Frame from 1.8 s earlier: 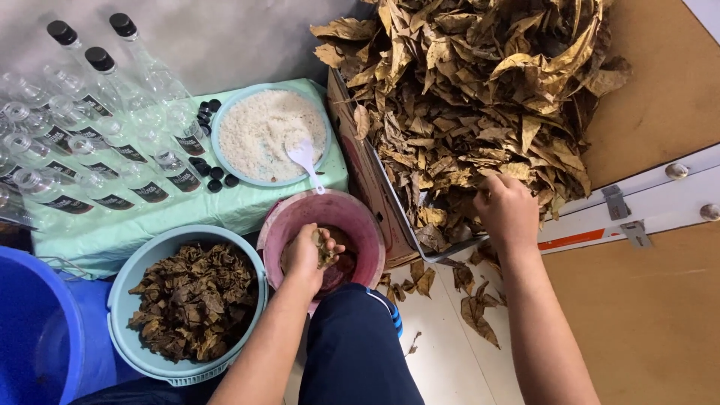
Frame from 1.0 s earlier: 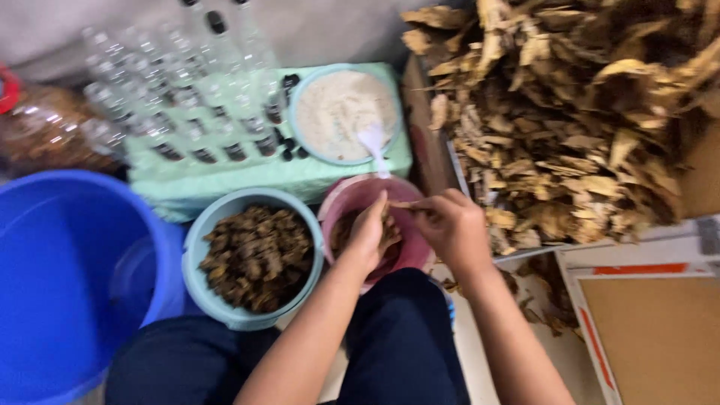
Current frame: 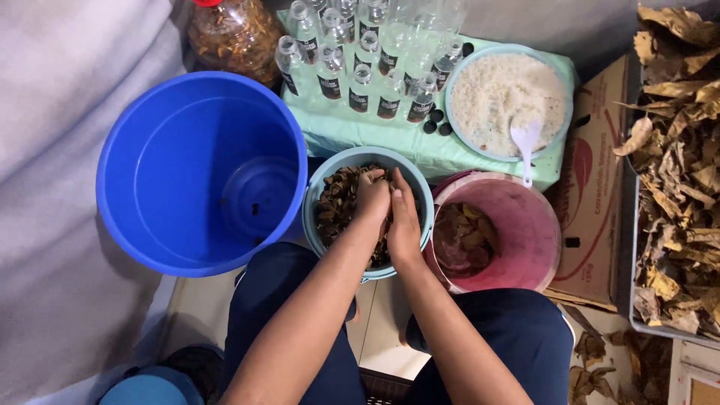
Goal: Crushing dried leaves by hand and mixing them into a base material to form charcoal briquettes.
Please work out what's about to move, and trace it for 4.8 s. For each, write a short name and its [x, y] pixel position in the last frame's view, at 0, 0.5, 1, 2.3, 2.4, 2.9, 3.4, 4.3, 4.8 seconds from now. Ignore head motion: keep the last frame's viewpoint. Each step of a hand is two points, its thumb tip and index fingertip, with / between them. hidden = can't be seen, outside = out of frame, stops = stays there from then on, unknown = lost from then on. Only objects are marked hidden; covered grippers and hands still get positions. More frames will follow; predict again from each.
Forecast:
first handful of dried brown leaves: [388, 183] [400, 192] [413, 202] hidden hidden hidden hidden [377, 201] hidden
left hand: [385, 183]/[385, 173] [389, 192]/[386, 181] [387, 185]/[389, 184] [367, 164]/[368, 158] [365, 163]/[366, 158] [391, 184]/[396, 173] [357, 164]/[374, 162] [361, 186]/[362, 188] [443, 211]/[441, 215]
right hand: [400, 193]/[399, 168] [401, 193]/[397, 184] [419, 170]/[406, 151] [388, 188]/[383, 170] [386, 194]/[375, 181] [388, 196]/[377, 177] [377, 194]/[364, 167] [387, 209]/[393, 189] [598, 222]/[596, 219]

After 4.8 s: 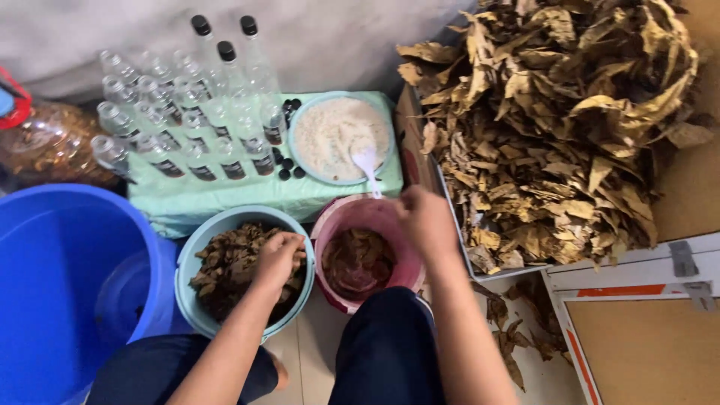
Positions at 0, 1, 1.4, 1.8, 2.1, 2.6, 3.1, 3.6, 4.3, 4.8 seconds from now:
second handful of dried brown leaves: hidden [464, 216] [405, 220] [421, 229] [431, 234] [443, 242] [368, 217] [255, 252] [244, 237] [249, 243]
left hand: [301, 237]/[304, 241] [457, 198]/[437, 202] [412, 205]/[425, 222] [414, 211]/[426, 229] [420, 212]/[442, 226] [441, 205]/[453, 221] [370, 196]/[376, 200] [237, 213]/[254, 217] [254, 242]/[256, 230] [222, 232]/[220, 225]
right hand: [398, 204]/[402, 201] [470, 221]/[472, 216] [475, 222]/[476, 217] [507, 207]/[502, 185] [510, 199]/[505, 184] [525, 203]/[517, 198] [370, 233]/[364, 228] [242, 258]/[235, 247] [247, 238]/[247, 221] [233, 241]/[229, 241]

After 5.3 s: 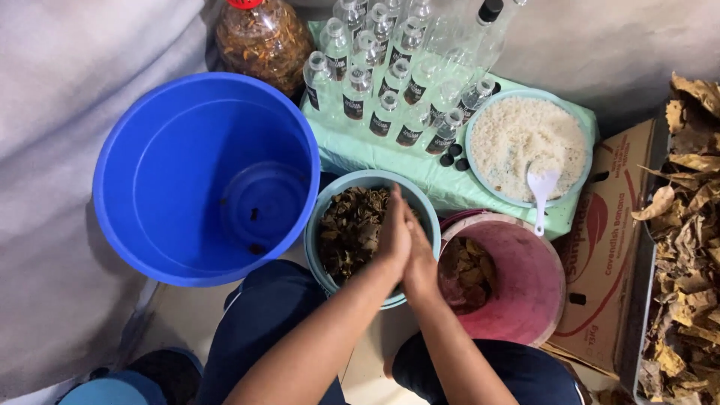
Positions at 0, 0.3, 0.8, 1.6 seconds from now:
left hand: [384, 186]/[381, 175] [387, 194]/[383, 180] [377, 188]/[381, 175] [389, 214]/[388, 217]
right hand: [409, 224]/[402, 201] [427, 211]/[414, 187] [395, 233]/[381, 210] [415, 224]/[406, 235]

